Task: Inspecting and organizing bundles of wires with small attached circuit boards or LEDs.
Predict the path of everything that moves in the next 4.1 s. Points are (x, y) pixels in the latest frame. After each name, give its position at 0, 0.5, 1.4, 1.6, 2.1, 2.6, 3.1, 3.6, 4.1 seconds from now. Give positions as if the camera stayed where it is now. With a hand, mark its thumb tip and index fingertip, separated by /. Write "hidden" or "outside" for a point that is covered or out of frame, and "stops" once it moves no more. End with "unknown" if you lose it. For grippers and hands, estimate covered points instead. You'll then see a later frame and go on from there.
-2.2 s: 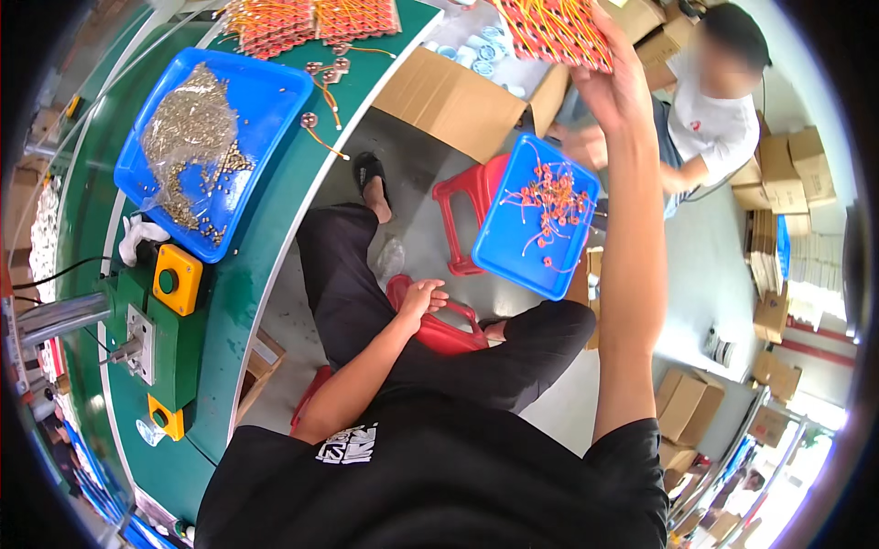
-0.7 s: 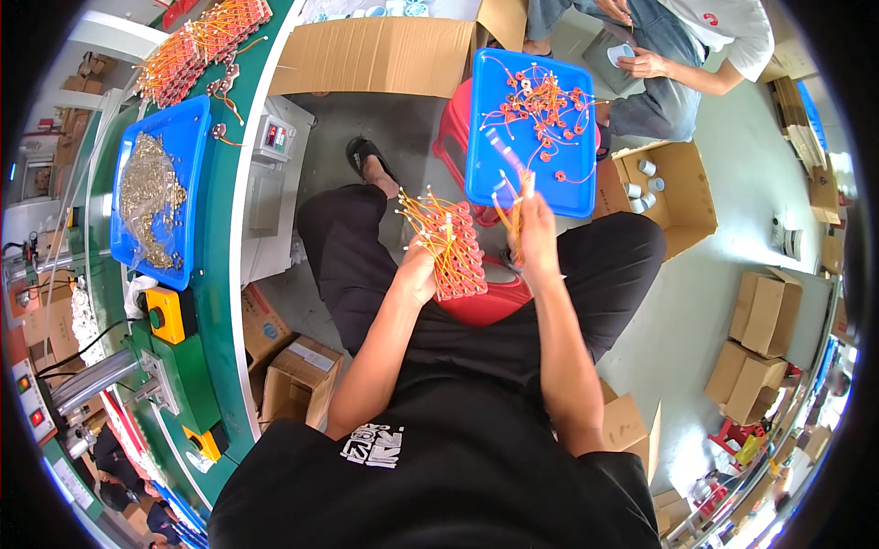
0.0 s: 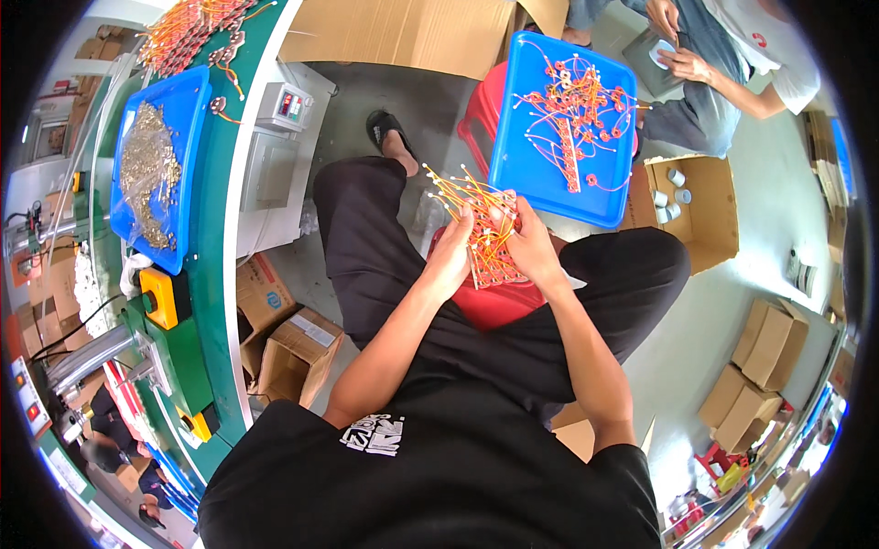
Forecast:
panel of red circuit boards with orange wires: (490, 240) (500, 237) (612, 186) (647, 185) (650, 192) (641, 183) (556, 165) (549, 174) (530, 152)
strip of red circuit boards with wires: (570, 154) (570, 154) (570, 154) (570, 154) (566, 166) (584, 195) stops
strip of red circuit boards with wires: hidden hidden (523, 175) (519, 163) (519, 143) (519, 143) (519, 143) hidden hidden
left hand: (463, 204)/(489, 198) (486, 206)/(484, 204) (517, 144)/(522, 152) (517, 148)/(508, 151) (549, 160)/(567, 150) (571, 201)/(578, 186) (555, 147)/(555, 169) (547, 140)/(550, 163) (535, 142)/(525, 159)
right hand: (494, 211)/(503, 200) (499, 221)/(494, 198) (634, 172)/(622, 160) (667, 183)/(663, 171) (670, 185)/(667, 173) (664, 176)/(657, 162) (576, 164)/(572, 169) (578, 146)/(554, 165) (548, 143)/(546, 165)

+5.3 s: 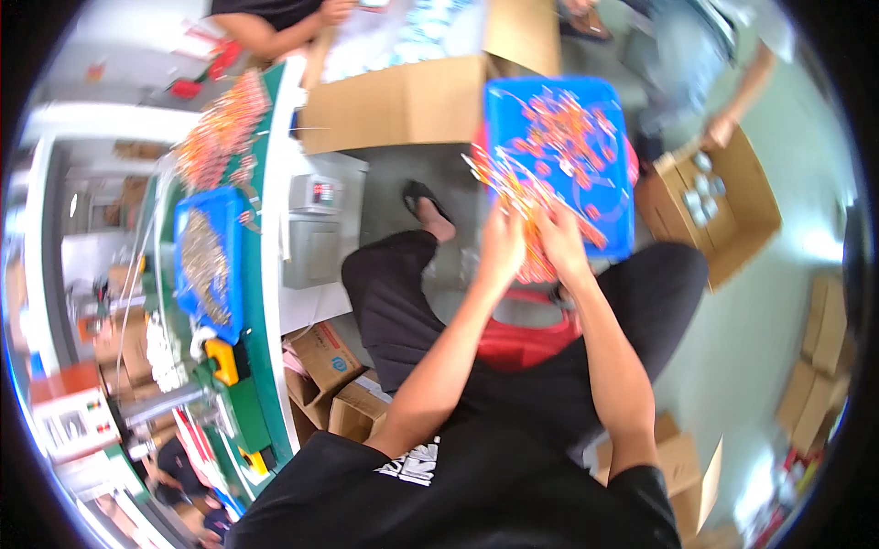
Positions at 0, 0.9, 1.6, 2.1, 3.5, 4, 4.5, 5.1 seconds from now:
left hand: (516, 199)/(520, 191) (520, 196)/(522, 200) (513, 190)/(532, 213) (541, 229)/(555, 234) (513, 196)/(515, 197) (521, 206)/(517, 199) (536, 192)/(543, 200) (532, 199)/(534, 211)
right hand: (534, 206)/(526, 199) (539, 206)/(534, 198) (537, 201)/(542, 196) (578, 181)/(566, 184) (538, 213)/(529, 208) (537, 217)/(541, 213) (553, 198)/(552, 195) (551, 213)/(548, 210)

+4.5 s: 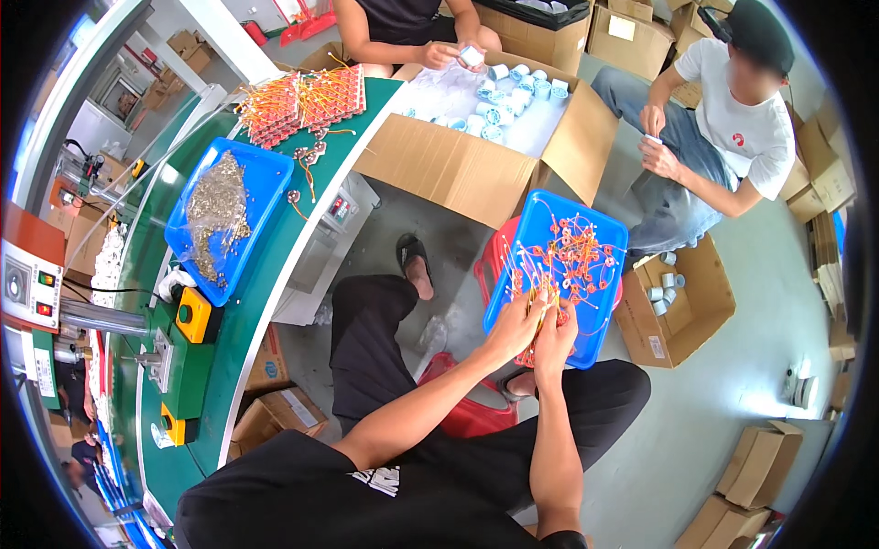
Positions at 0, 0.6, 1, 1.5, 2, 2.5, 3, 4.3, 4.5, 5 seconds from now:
panel of red circuit boards with orange wires: (537, 313) (533, 313) (523, 318) (528, 317) (533, 319) (568, 323) (558, 324) (562, 312) (578, 316) (563, 317)
left hand: (543, 294)/(542, 302) (537, 299)/(531, 308) (524, 299)/(523, 303) (533, 297)/(527, 299) (520, 259)/(532, 265) (499, 271)/(502, 271) (550, 330)/(537, 349) (555, 277)/(563, 290) (572, 246)/(565, 247) (576, 312)/(571, 302)
right hand: (552, 304)/(550, 301) (546, 315)/(542, 312) (530, 318)/(529, 314) (535, 317)/(538, 311) (552, 308)/(547, 312) (588, 312)/(581, 311) (566, 307)/(558, 308) (578, 298)/(569, 300) (596, 297)/(584, 294) (591, 297)/(564, 298)

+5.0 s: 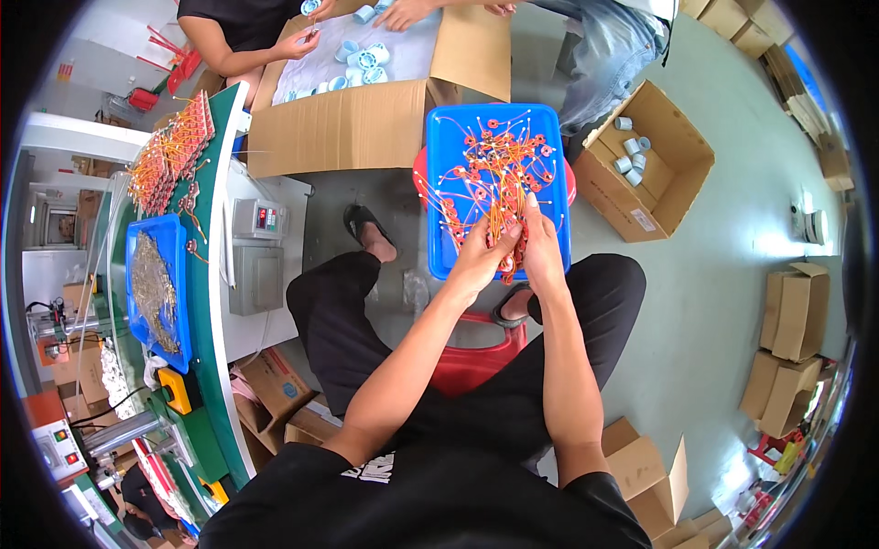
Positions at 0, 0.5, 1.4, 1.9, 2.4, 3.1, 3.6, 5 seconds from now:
panel of red circuit boards with orange wires: (510, 231) (517, 210) (497, 215) (500, 234) (495, 210) (469, 178) (467, 183) (463, 189)
left hand: (518, 222)/(515, 210) (512, 211)/(509, 212) (488, 206)/(491, 214) (481, 218)/(488, 219) (516, 214)/(514, 190) (488, 174)/(489, 178) (485, 179)/(486, 177) (474, 187)/(476, 182)
right hand: (532, 197)/(504, 209) (532, 204)/(525, 212) (504, 212)/(503, 224) (571, 199)/(549, 206) (524, 187)/(506, 187) (492, 167)/(502, 175) (488, 166)/(498, 188) (504, 162)/(507, 183)

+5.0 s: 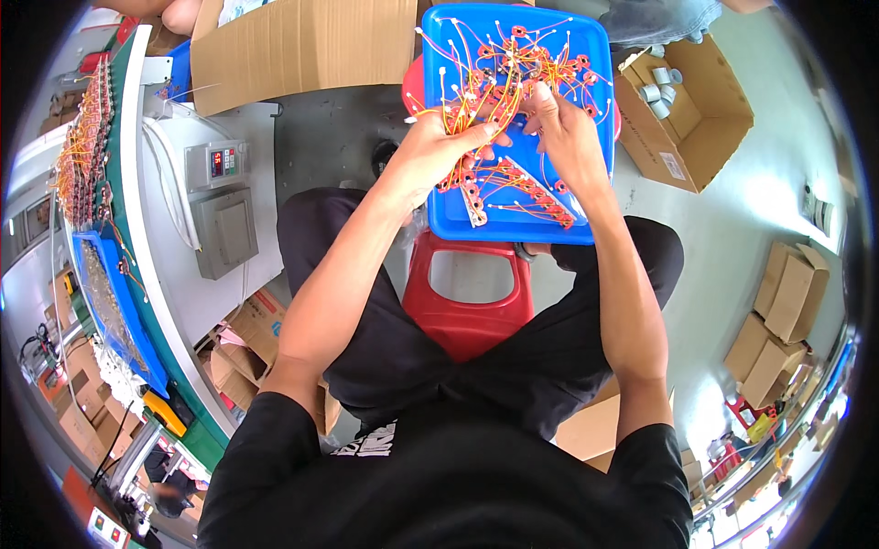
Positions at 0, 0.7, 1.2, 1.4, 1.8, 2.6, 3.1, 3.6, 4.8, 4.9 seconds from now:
panel of red circuit boards with orange wires: (478, 121) (466, 119) (460, 108) (472, 119) (479, 101) (417, 134) (451, 150) (489, 138) (498, 97) (497, 93)
left hand: (498, 124)/(497, 113) (497, 116)/(501, 103) (487, 112)/(487, 80) (492, 121)/(487, 80) (498, 107)/(478, 67) (425, 87)/(451, 92) (434, 103)/(470, 113) (477, 92)/(479, 131) (493, 83)/(494, 135) (491, 80)/(495, 128)
right hand: (539, 89)/(537, 114) (516, 95)/(518, 99) (528, 87)/(530, 83) (495, 121)/(499, 110) (500, 109)/(508, 124) (530, 85)/(530, 123) (480, 121)/(492, 142) (508, 108)/(503, 126) (505, 87)/(507, 114) (501, 82)/(505, 107)

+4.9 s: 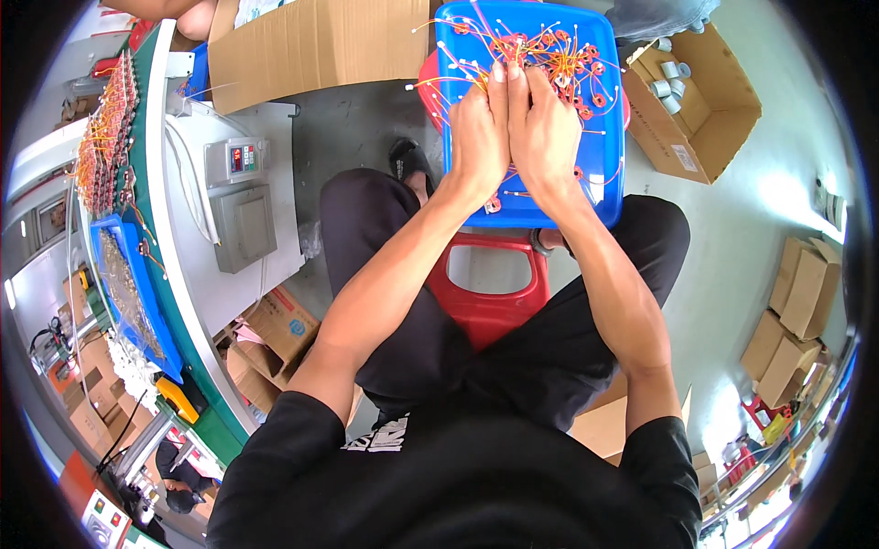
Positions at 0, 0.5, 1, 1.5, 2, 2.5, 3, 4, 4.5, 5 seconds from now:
panel of red circuit boards with orange wires: (508, 82) (515, 92) (542, 89) (518, 107) (534, 88) (543, 78) (536, 82) (531, 81) (523, 85) (525, 99)
left hand: (502, 70)/(507, 117) (488, 55)/(505, 104) (488, 79)/(498, 98) (484, 72)/(515, 100) (510, 100)/(507, 108) (508, 67)/(506, 62) (501, 69)/(496, 75) (503, 64)/(503, 58) (518, 82)/(510, 68) (525, 90)/(531, 109)
right hand: (511, 72)/(516, 96) (538, 53)/(529, 77) (625, 62)/(603, 61) (554, 78)/(548, 78) (558, 77)/(562, 72) (579, 73)/(576, 79) (562, 74)/(569, 69) (562, 69)/(546, 85) (528, 87)/(534, 107) (594, 76)/(568, 71)

